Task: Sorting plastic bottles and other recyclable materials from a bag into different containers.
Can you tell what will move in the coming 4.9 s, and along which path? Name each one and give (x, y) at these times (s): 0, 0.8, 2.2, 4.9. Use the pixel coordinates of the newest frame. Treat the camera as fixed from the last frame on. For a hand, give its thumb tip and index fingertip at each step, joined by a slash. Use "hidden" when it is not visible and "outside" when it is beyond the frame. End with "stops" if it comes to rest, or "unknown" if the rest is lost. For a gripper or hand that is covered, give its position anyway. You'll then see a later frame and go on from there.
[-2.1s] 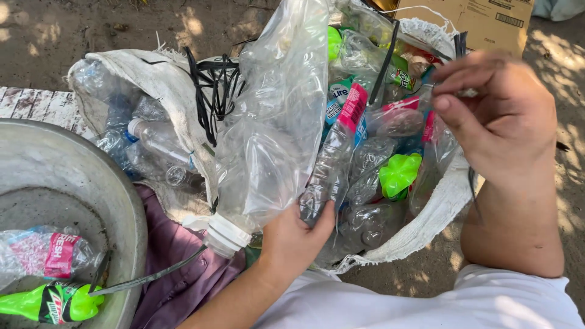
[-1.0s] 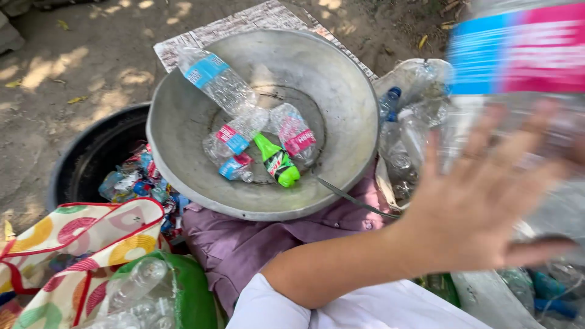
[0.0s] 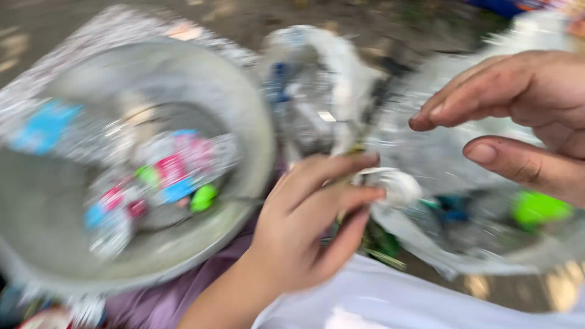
left hand: (362, 215)/(374, 191) (487, 196)/(498, 172) (501, 182)/(519, 162) (239, 92)/(241, 47)
right hand: (476, 152)/(451, 116) outside/(569, 153) outside/(584, 150) outside

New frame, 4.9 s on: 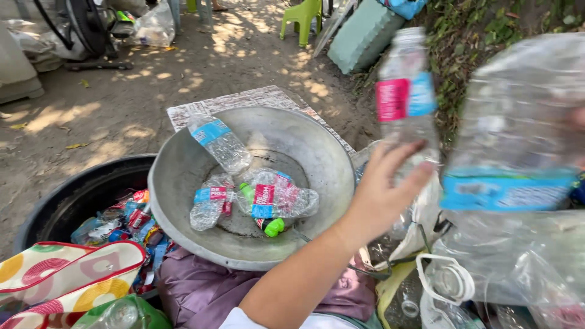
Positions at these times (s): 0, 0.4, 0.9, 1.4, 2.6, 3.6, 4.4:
clear bottle with pink and blue label: (407, 105) (267, 123) (250, 183) (383, 151) hidden hidden hidden
flattened clear Nature's Spring bottle: (516, 146) (326, 143) (275, 196) (261, 186) stops
left hand: (429, 172)/(424, 144) (316, 167)/(300, 148) (262, 188)/(239, 173) (470, 212)/(489, 185) (578, 328)/(575, 285) (574, 323)/(563, 287) outside/(563, 266)
right hand: (541, 116)/(524, 58) (318, 113)/(328, 98) (288, 162)/(288, 124) outside outside outside outside

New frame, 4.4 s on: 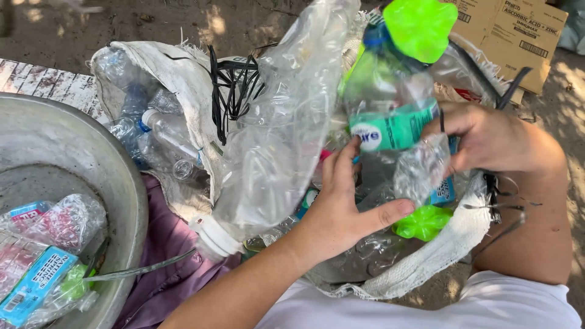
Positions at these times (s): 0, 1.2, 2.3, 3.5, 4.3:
bunch of crushed bottles with green and blue labels: (393, 133) (182, 73) outside stops
large flattened Coca-Cola bottle: hidden hidden hidden (443, 43) (420, 67)
left hand: (404, 210)/(352, 140) outside outside (401, 224)/(414, 166) (321, 157)/(321, 50)
right hand: (442, 181)/(419, 146) (272, 18)/(260, 18) unknown

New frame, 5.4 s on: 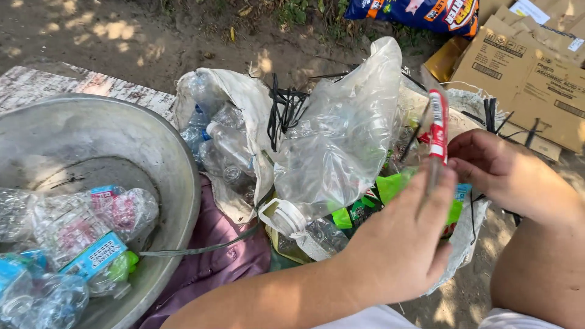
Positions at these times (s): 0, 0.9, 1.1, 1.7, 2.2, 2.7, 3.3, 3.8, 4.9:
large flattened Coca-Cola bottle: (437, 133) (389, 116) (392, 135) (407, 137) (393, 137) stops
crumpled clear bottle with blue label: hidden hidden hidden (464, 113) (494, 173) (304, 143) (118, 229) (137, 201) (137, 201)
white woven sack of bottles: (402, 196) (402, 196) (402, 196) (402, 196) (402, 196) (402, 196) (402, 196) (402, 196) (429, 190)
left hand: (446, 247)/(445, 171) (404, 176)/(407, 149) (396, 194)/(397, 169) (399, 198)/(409, 165) (384, 152)/(423, 161) (255, 160)/(261, 78) (83, 254)/(55, 250) (256, 171)/(261, 140) (444, 200)/(454, 184)
right hand: (457, 170)/(450, 156) (463, 144)/(465, 139) (436, 151)/(458, 149) (487, 129)/(508, 87) (535, 190)/(555, 172) (344, 176)/(339, 161) (148, 237)/(119, 244) (317, 183)/(281, 166) (468, 205)/(442, 173)

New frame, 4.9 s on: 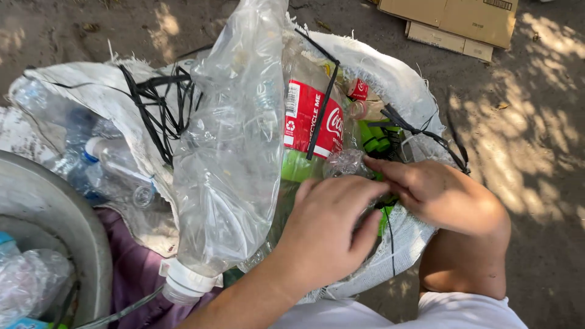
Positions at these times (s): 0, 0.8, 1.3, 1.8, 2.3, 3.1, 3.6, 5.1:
juice bottle with white fruit label: hidden (359, 108) (404, 151) outside outside outside stops
white woven sack of bottles: (366, 174) (369, 166) (339, 192) (339, 192) (339, 192) (339, 192) (360, 178) (330, 212)
left hand: (374, 217)/(382, 193) (365, 187)/(371, 172) (360, 245)/(339, 183) outside outside outside (379, 207)/(387, 184) outside
right hand: (405, 194)/(372, 162) (368, 117)/(362, 93) (409, 171)/(408, 106) outside outside (376, 227)/(352, 201) (359, 138)/(354, 123) outside

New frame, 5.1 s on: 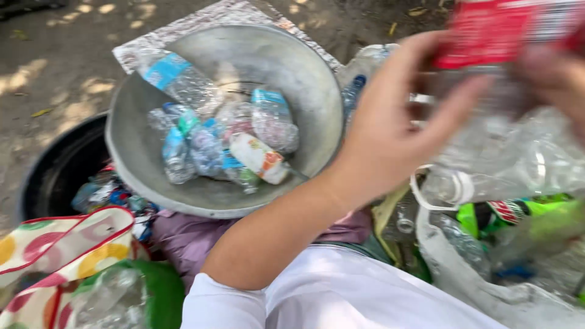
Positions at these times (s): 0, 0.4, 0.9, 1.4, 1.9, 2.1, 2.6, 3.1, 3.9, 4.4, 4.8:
large flattened Coca-Cola bottle: (527, 199) (527, 199) (527, 199) (527, 199) (505, 206) (505, 203) (516, 199) (534, 192) (570, 158) stops
small crushed Coca-Cola bottle: (507, 55) (242, 111) (252, 122) (262, 132) (262, 132) (262, 132) hidden hidden hidden hidden hidden
white woven sack of bottles: (507, 256) (507, 256) (507, 256) (565, 251) (561, 255) (543, 256) (573, 259) outside (556, 242) (563, 234) (556, 229)
left hand: (474, 95)/(456, 40) (253, 118)/(232, 104) (346, 81)/(351, 63) (584, 269)/outside (510, 259)/(521, 212) (502, 253)/(512, 209) (494, 249)/(509, 210) (495, 249)/(514, 212) outside outside outside
right hand: (469, 59)/(458, 36) (268, 124)/(264, 83) (404, 79)/(413, 72) outside outside outside outside outside outside (557, 233)/outside (550, 226)/(561, 234)

